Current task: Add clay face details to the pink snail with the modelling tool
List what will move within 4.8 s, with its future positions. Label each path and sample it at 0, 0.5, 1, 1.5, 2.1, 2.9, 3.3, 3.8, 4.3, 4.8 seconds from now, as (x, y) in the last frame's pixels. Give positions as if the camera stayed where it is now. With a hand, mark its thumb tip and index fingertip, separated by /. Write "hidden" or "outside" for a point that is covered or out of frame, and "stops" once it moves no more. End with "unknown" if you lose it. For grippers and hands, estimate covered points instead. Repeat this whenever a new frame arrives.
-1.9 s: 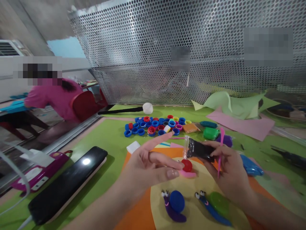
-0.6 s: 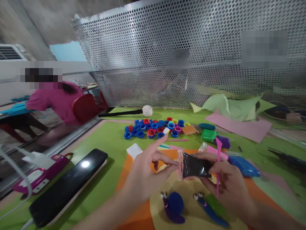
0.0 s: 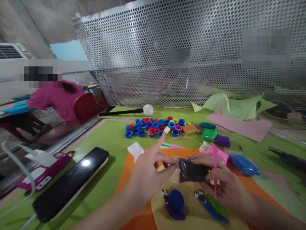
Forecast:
black clay packet: (193, 171) (192, 172) (198, 154) (198, 148) (197, 148) (197, 148) (196, 146) (195, 148) (192, 148) (192, 148)
pink modelling tool: (216, 171) (214, 172) (220, 156) (217, 149) (215, 150) (214, 150) (212, 147) (207, 145) (206, 148) (207, 150)
left hand: (176, 165)/(178, 169) (175, 167)/(177, 153) (176, 155)/(161, 132) (182, 180)/(172, 132) (186, 190)/(171, 132) (177, 173)/(172, 134) (186, 187)/(173, 135) (189, 195)/(180, 145) (191, 198)/(177, 138) (188, 199)/(181, 147)
right hand: (199, 174)/(204, 185) (199, 176)/(204, 187) (202, 159)/(212, 161) (203, 154)/(212, 152) (202, 154)/(211, 153) (201, 154)/(209, 153) (198, 150)/(206, 148) (198, 150)/(200, 146) (199, 153)/(197, 149) (199, 155)/(199, 153)

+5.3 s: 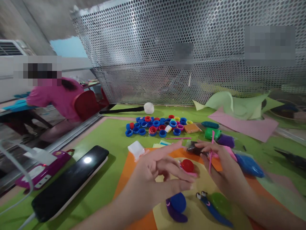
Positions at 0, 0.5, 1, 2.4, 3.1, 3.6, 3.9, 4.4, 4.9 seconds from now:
pink modelling tool: (211, 152) (211, 152) (212, 153) (212, 154) (214, 155) (221, 173) (223, 170) (217, 163) (216, 162)
left hand: (193, 185)/(183, 143) (192, 177)/(184, 147) (192, 178)/(182, 149) (191, 178)/(185, 154) (187, 166)/(185, 156) (200, 187)/(193, 158) (191, 173)/(189, 153) (184, 169)/(165, 142) (181, 164)/(180, 156)
right hand: (204, 157)/(203, 154) (203, 156)/(203, 154) (205, 156)/(203, 153) (204, 155)/(202, 154) (206, 156)/(205, 154) (198, 186)/(208, 172) (202, 183)/(211, 169) (199, 177)/(206, 158) (198, 174)/(205, 157)

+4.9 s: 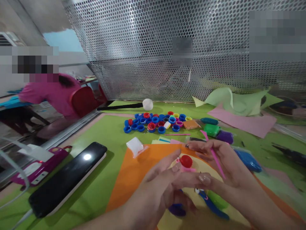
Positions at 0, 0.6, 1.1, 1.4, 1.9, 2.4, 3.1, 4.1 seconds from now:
left hand: (180, 159)/(178, 152) (176, 158)/(177, 150) (190, 174)/(180, 144) (173, 158)/(174, 148) (170, 153)/(178, 149) (178, 159)/(184, 153) (173, 156)/(187, 152) (173, 155)/(186, 155)
right hand: (197, 170)/(204, 153) (198, 168)/(203, 153) (195, 178)/(201, 156) (195, 170)/(202, 153) (197, 170)/(204, 154) (193, 175)/(202, 154) (194, 167)/(200, 153) (193, 166)/(201, 149)

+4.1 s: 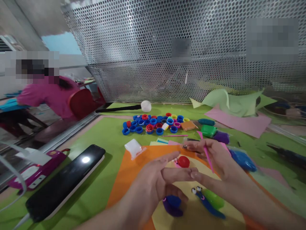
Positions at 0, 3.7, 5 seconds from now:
left hand: (170, 156)/(182, 156) (192, 186)/(187, 170) (197, 196)/(185, 157)

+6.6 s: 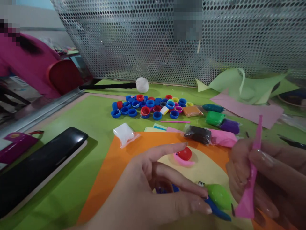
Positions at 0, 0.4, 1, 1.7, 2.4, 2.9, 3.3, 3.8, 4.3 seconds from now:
pink modelling tool: hidden hidden (237, 165) (231, 150) (214, 148) (216, 147) (226, 147) outside (273, 192)
left hand: (211, 211)/(190, 150) (205, 202)/(194, 153) (209, 203)/(194, 154) (203, 179)/(184, 146) (188, 152)/(181, 127) (193, 158)/(192, 135) (192, 153)/(187, 131) (197, 169)/(185, 133) (219, 211)/(205, 140)

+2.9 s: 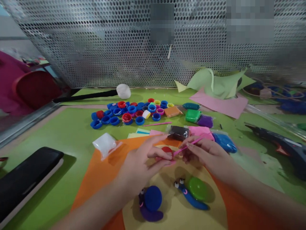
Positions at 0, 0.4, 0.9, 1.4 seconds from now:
pink modelling tool: (188, 145) (197, 143) (247, 167) (214, 181)
left hand: (170, 158)/(168, 136) (169, 154)/(163, 134) (167, 170)/(155, 137) (177, 207)/(163, 143)
right hand: (183, 142)/(182, 153) (192, 137)/(192, 147) (210, 156)/(197, 165) (169, 219)/(186, 170)

